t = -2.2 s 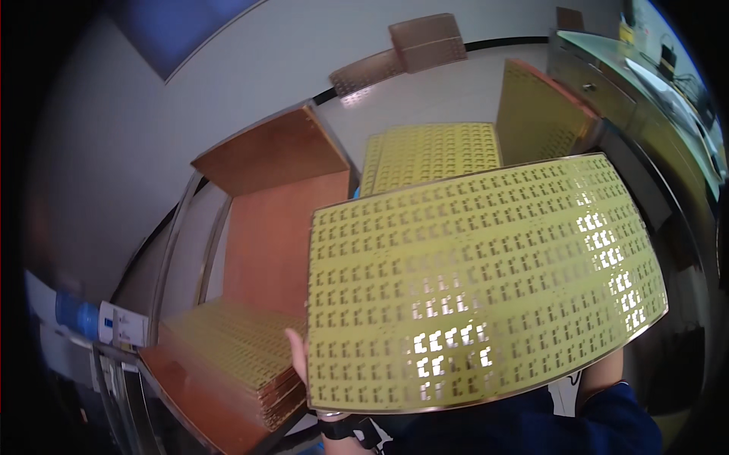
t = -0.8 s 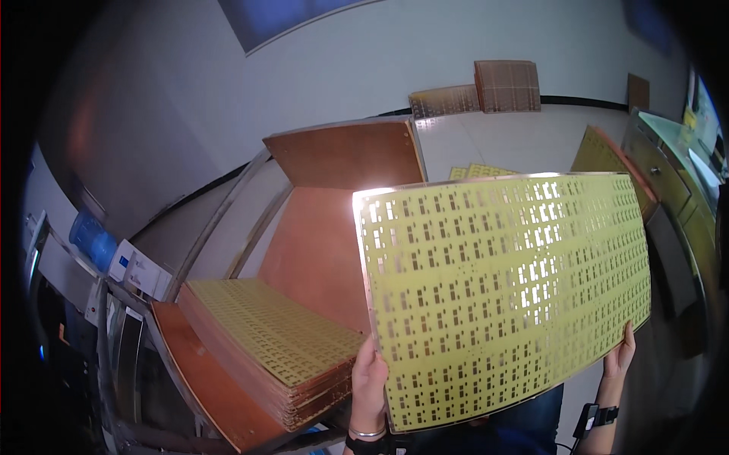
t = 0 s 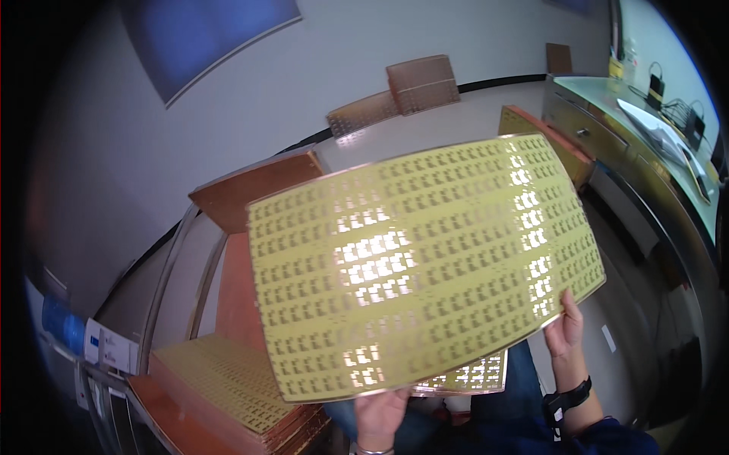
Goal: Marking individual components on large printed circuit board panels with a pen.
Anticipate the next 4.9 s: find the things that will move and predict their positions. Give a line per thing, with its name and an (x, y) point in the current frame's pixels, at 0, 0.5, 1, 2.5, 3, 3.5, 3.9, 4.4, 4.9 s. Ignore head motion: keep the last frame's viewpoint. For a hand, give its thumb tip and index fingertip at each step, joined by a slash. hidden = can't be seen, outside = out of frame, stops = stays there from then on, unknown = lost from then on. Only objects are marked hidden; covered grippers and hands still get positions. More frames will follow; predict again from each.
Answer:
yellow circuit board panel: (427, 264) (444, 261) (452, 268) (354, 302) (219, 313) (217, 393) (220, 381) (236, 377) (246, 383)
left hand: (355, 387)/(365, 358) (326, 380)/(329, 360) (318, 379)/(319, 361) (285, 371)/(294, 351) (350, 428)/(363, 410) (360, 420)/(372, 408) (348, 418)/(357, 411) (312, 381)/(302, 371) (314, 396)/(309, 389)
right hand: (567, 291)/(553, 275) (568, 323)/(553, 288) (555, 334)/(543, 296) (528, 257)/(510, 255) (323, 282)/(327, 289) (292, 381)/(271, 364) (334, 409)/(309, 399) (541, 314)/(531, 305) (528, 347)/(527, 324)

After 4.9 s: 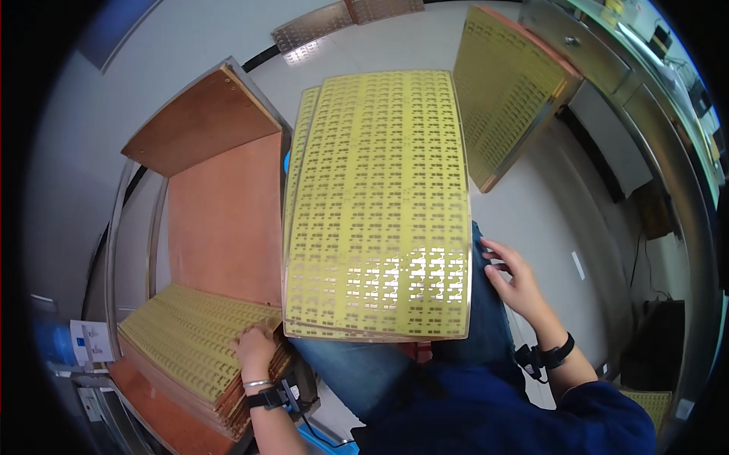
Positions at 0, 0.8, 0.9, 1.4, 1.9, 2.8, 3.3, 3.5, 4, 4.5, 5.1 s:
yellow circuit board panel: (382, 196) (376, 199) (383, 201) (403, 215) (394, 214) (394, 166) (386, 148) (391, 137) (413, 171) (442, 172) (450, 168)
left hand: (267, 334)/(262, 326) (272, 293)/(273, 302) (274, 295)/(285, 308) (321, 309)/(337, 300) (297, 315)/(312, 307) (283, 335)/(293, 322) (288, 324)/(304, 300) (284, 318)/(289, 290) (253, 341)/(257, 324) (270, 333)/(271, 319) (273, 320)/(278, 305)
right hand: (487, 270)/(484, 242) (459, 287)/(460, 253) (477, 275)/(483, 242) (517, 249)/(501, 242) (521, 250)/(504, 231) (524, 185)/(501, 168) (510, 192)/(490, 166) (499, 217)/(483, 188) (584, 208)/(574, 171) (574, 235)/(563, 193) (590, 230)/(582, 198)

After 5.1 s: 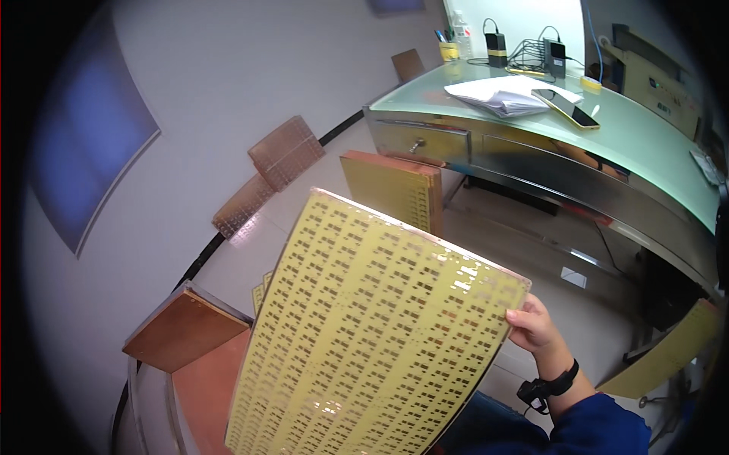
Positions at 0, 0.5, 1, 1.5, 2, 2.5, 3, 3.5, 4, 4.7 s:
yellow circuit board panel: (367, 336) (357, 338) (361, 354) (281, 348) (284, 360) (281, 358) (276, 380) (277, 384) (277, 384) (252, 405)
left hand: outside outside outside outside/(288, 439) (259, 438)/(250, 420) (331, 443)/(322, 425) outside/(293, 452) outside outside outside
right hand: (506, 315)/(488, 292) (512, 317)/(492, 292) (514, 263)/(494, 263) (482, 310)/(457, 304) (446, 331)/(429, 326) (390, 371)/(381, 356) (421, 323)/(410, 310) (415, 341)/(402, 324) (408, 360)/(394, 342) (349, 416)/(338, 412)

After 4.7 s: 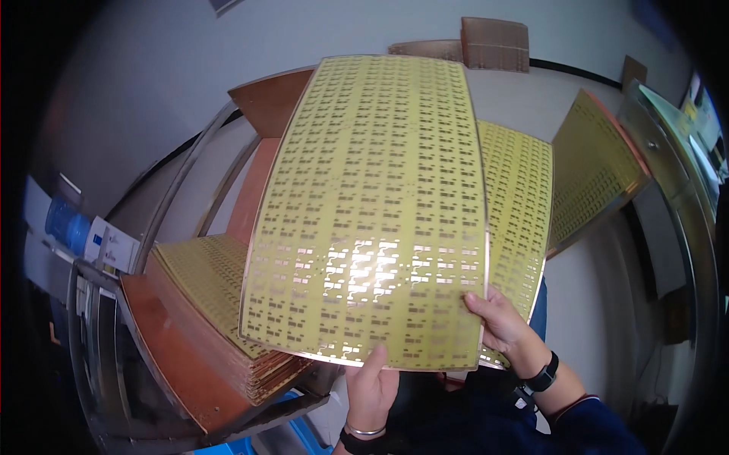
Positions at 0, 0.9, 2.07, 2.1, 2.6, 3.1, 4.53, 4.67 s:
yellow circuit board panel: (376, 210) (511, 248) (534, 255) (533, 257) (536, 267) (551, 343) (427, 195) (422, 201)
left hand: (369, 349)/(361, 316) (323, 310)/(333, 298) (328, 286)/(330, 274) (326, 287)/(328, 274) (309, 290)/(319, 280) (316, 301)/(312, 281) (378, 296)/(393, 276) (355, 296)/(381, 276)
right hand: (468, 295)/(450, 282) (659, 290)/(656, 270) (647, 303)/(637, 300) (645, 304)/(636, 302) (640, 303)/(635, 295) (659, 262)/(655, 262) (569, 261)/(556, 247) (578, 258)/(563, 242)

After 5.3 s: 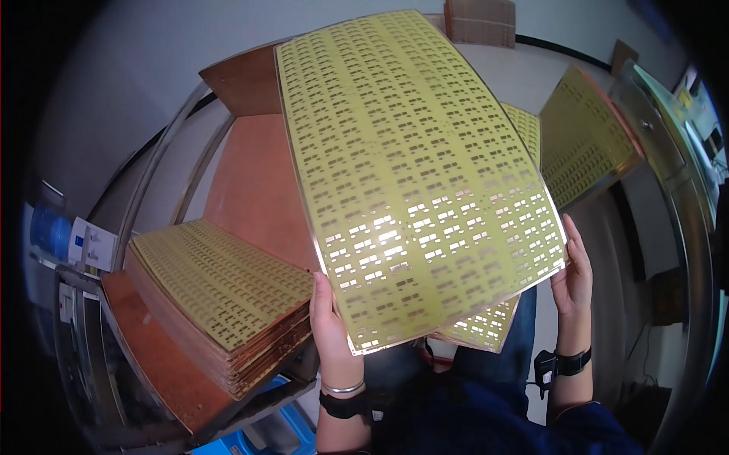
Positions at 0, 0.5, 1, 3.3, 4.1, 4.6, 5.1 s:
yellow circuit board panel: (408, 176) (419, 176) (427, 178) (473, 203) (475, 181) (466, 172) (467, 166)
left hand: (314, 276)/(342, 254) (304, 276)/(330, 257) (299, 275)/(324, 255) (435, 334)/(441, 304) (449, 333)/(453, 304) (422, 322)/(433, 292) (379, 302)/(379, 271)
right hand: (572, 240)/(561, 218) (573, 245)/(562, 220) (569, 253)/(558, 227) (591, 257)/(578, 233) (585, 262)/(573, 238) (580, 265)/(566, 240) (552, 287)/(543, 249)

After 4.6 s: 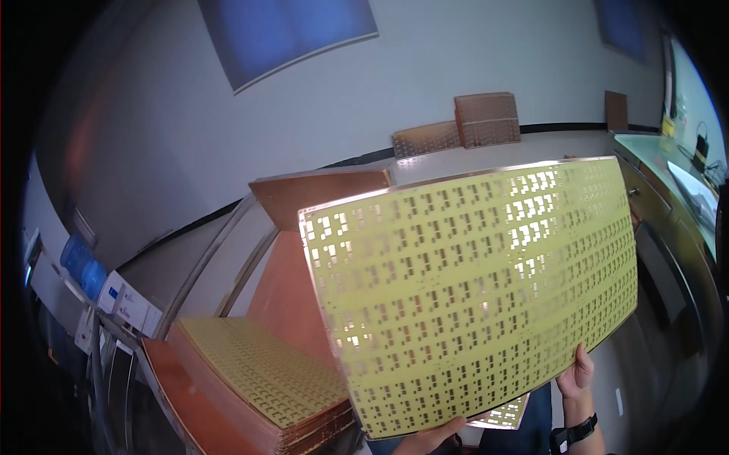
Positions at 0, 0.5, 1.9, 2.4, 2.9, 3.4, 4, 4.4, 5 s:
yellow circuit board panel: (478, 290) (480, 287) (483, 309) (477, 312) (473, 310) (466, 314) (399, 298) (313, 289) (262, 367)
left hand: (445, 409)/(454, 386) (411, 396)/(411, 372) (340, 387)/(349, 373) (332, 392)/(344, 375) (330, 392)/(341, 378) (330, 387)/(340, 372) (337, 401)/(335, 378) (366, 435)/(376, 421) (431, 438)/(446, 434)
right hand: (582, 344)/(569, 327) (552, 369)/(544, 340) (585, 386)/(584, 350) (592, 398)/(581, 376) (589, 407)/(578, 395) (594, 400)/(582, 392) (538, 283)/(523, 272) (380, 290)/(375, 287) (364, 399)/(341, 380)

